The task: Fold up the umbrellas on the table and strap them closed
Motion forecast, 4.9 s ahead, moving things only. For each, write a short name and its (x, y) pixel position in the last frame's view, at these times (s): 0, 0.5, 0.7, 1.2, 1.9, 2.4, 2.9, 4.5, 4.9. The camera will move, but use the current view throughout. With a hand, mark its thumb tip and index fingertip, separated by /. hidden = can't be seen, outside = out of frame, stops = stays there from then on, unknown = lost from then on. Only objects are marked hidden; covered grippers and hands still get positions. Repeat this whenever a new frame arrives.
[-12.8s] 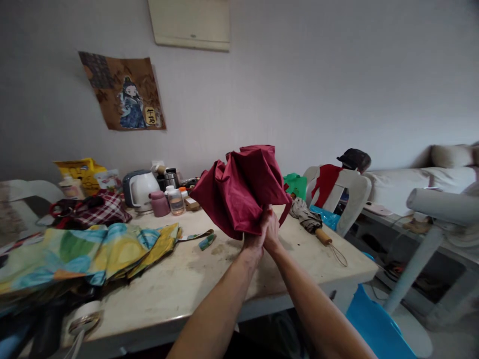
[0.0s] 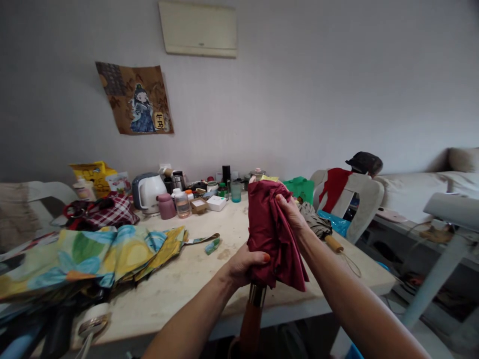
maroon folding umbrella: (269, 237) (271, 234) (275, 235) (262, 223) (257, 217) (252, 214) (260, 219) (292, 227) (294, 221)
left hand: (272, 263)/(279, 243) (287, 257)/(280, 249) (284, 259)/(281, 241) (258, 239)/(257, 246) (247, 237)/(253, 243) (237, 236)/(247, 244) (260, 244)/(254, 241) (288, 284)/(284, 272) (276, 270)/(268, 243)
right hand: (275, 195)/(272, 184) (266, 201)/(275, 189) (273, 201)/(275, 193) (279, 211)/(278, 202) (278, 240)/(278, 213) (271, 237)/(272, 211) (276, 228)/(276, 210) unknown

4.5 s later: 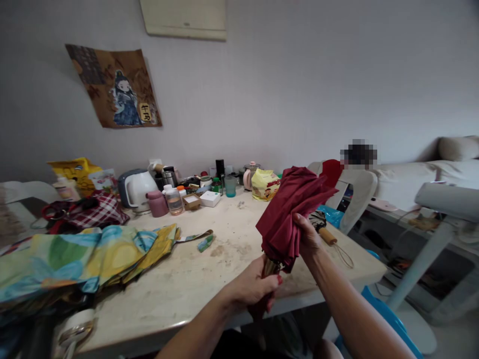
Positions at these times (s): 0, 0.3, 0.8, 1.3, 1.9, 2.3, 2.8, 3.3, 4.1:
maroon folding umbrella: (286, 221) (288, 216) (280, 230) (281, 244) (293, 271) (289, 257) (285, 270) (280, 250) (244, 232)
left hand: (281, 280)/(277, 268) (269, 266)/(261, 238) (282, 267)/(283, 223) (288, 277)/(284, 253) (281, 290)/(302, 257) (300, 284)/(294, 254) (280, 294)/(303, 277) (293, 281)/(294, 257) (249, 250)/(255, 236)

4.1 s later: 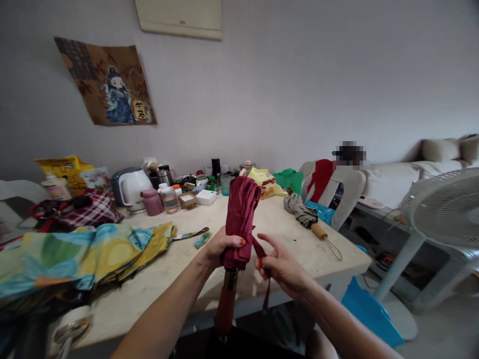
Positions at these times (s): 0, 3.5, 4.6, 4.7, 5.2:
maroon folding umbrella: (239, 227) (259, 252) (241, 233) (241, 233) (236, 229)
left hand: (244, 243)/(250, 231) (249, 244)/(263, 258) (240, 269)/(241, 247) (242, 268)/(243, 243) (238, 263)/(238, 257)
right hand: (261, 262)/(258, 236) (264, 259)/(265, 265) (260, 252)/(261, 261) (259, 251)/(263, 261) (259, 239)/(259, 231)

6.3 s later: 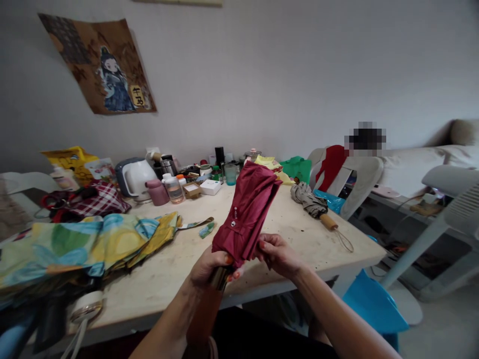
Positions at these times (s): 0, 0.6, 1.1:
maroon folding umbrella: (242, 219) (244, 220) (232, 218)
left hand: (232, 260)/(239, 259) (246, 257)/(243, 240) (228, 254)/(230, 255)
right hand: (261, 242)/(258, 251) (273, 243)/(275, 259) (253, 232)/(250, 219)

